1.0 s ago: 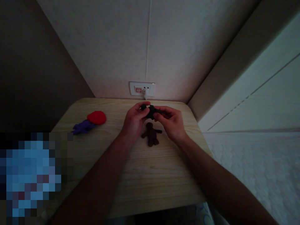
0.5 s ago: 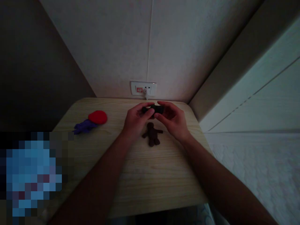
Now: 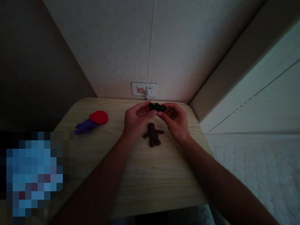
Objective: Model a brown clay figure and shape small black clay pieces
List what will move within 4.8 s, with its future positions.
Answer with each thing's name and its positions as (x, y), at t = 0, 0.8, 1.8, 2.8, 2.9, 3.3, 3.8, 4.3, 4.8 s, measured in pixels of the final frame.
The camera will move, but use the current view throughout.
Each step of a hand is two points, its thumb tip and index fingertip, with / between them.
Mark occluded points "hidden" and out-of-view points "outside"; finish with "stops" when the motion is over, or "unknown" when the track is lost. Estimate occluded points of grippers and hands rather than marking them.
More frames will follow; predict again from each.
left hand: (157, 111)/(152, 103) (156, 111)/(156, 111) (158, 112)/(157, 106) (158, 112)/(155, 107) (157, 111)/(154, 108) (157, 110)/(154, 111) (155, 107)/(154, 112) (161, 115)/(157, 108) (160, 113)/(157, 113)
right hand: (156, 113)/(163, 107) (158, 112)/(158, 113) (157, 115)/(156, 111) (153, 120)/(157, 101) (153, 120)/(156, 102) (156, 120)/(155, 112) (158, 113)/(155, 109) (160, 111)/(158, 112) (158, 114)/(157, 116)

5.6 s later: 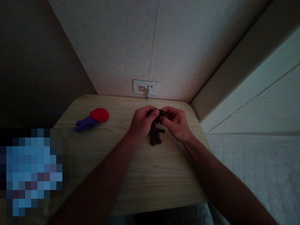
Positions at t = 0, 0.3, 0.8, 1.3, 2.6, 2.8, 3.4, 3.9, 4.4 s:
black clay lump: (159, 115) (158, 116) (159, 110) (156, 111) (160, 109) (161, 109) (167, 110) (163, 108) (163, 109)
left hand: (162, 110)/(159, 116) (161, 109)/(159, 113) (160, 109)/(159, 106) (159, 111)/(155, 107) (161, 111)/(160, 106) (160, 109)/(158, 106) (162, 113)/(164, 112) (164, 113)/(162, 111) (162, 114)/(161, 102)
right hand: (157, 117)/(160, 116) (159, 117)/(159, 115) (164, 108)/(163, 107) (155, 115)/(155, 107) (161, 114)/(157, 103) (160, 112)/(158, 107) (164, 108)/(165, 106) (166, 108)/(162, 101) (160, 112)/(164, 105)

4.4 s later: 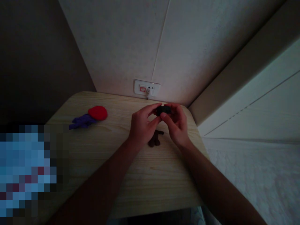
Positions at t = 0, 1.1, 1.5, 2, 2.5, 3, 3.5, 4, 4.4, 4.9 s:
black clay lump: (164, 111) (160, 112) (162, 113) (161, 110) (160, 107) (158, 109) (159, 110) (157, 112) (157, 113) (159, 108)
left hand: (162, 116)/(163, 104) (159, 111)/(160, 108) (164, 111)/(161, 108) (157, 110)/(157, 103) (162, 110)/(161, 105) (158, 108)/(160, 109) (165, 112)/(164, 111) (161, 110)/(161, 112) (162, 110)/(160, 111) (163, 113)/(160, 103)
right hand: (161, 113)/(165, 107) (160, 115)/(161, 110) (165, 110)/(163, 111) (160, 115)/(163, 106) (161, 115)/(163, 104) (159, 114)/(158, 112) (163, 109)/(163, 114) (167, 109)/(165, 112) (165, 110)/(164, 110) (166, 113)/(163, 107)

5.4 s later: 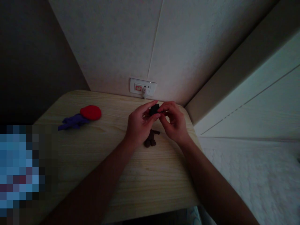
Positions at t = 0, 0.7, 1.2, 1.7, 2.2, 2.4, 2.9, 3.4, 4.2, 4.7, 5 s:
black clay lump: (155, 109) (153, 110) (154, 112) (152, 111) (154, 113) (155, 112) (156, 112) (151, 111) (150, 111) stops
left hand: (161, 114)/(158, 101) (158, 113)/(157, 103) (158, 113)/(158, 104) (154, 110)/(155, 102) (156, 110)/(158, 104) (156, 109)/(157, 104) (155, 108)/(155, 103) (152, 108)/(154, 102) (159, 111)/(155, 103) (156, 111)/(153, 102) (155, 112)/(152, 101)
right hand: (159, 114)/(159, 111) (158, 112)/(158, 111) (159, 113)/(161, 116) (158, 116)/(155, 113) (159, 115)/(159, 116) (160, 114)/(160, 113) (161, 111)/(163, 112) (156, 115)/(157, 115) stops

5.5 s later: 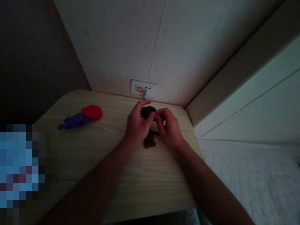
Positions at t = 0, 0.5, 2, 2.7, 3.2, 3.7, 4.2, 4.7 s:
black clay lump: (149, 112) (151, 114) (148, 113) (148, 113) (147, 114) (140, 114) (134, 113) hidden

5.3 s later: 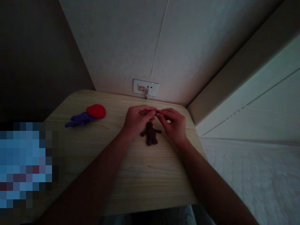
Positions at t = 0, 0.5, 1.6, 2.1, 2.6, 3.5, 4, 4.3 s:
tiny black clay piece: (156, 112) (157, 112) hidden hidden hidden (158, 118) hidden hidden
left hand: (158, 111)/(158, 110) (158, 112)/(158, 112) (157, 115)/(158, 114) (156, 115)/(157, 119) stops
right hand: (157, 114)/(155, 113) (159, 115)/(156, 114) (158, 118)/(156, 116) (158, 116)/(156, 119) (159, 117)/(158, 120) (160, 117)/(160, 119) (159, 118)/(155, 117) (158, 117)/(157, 120)

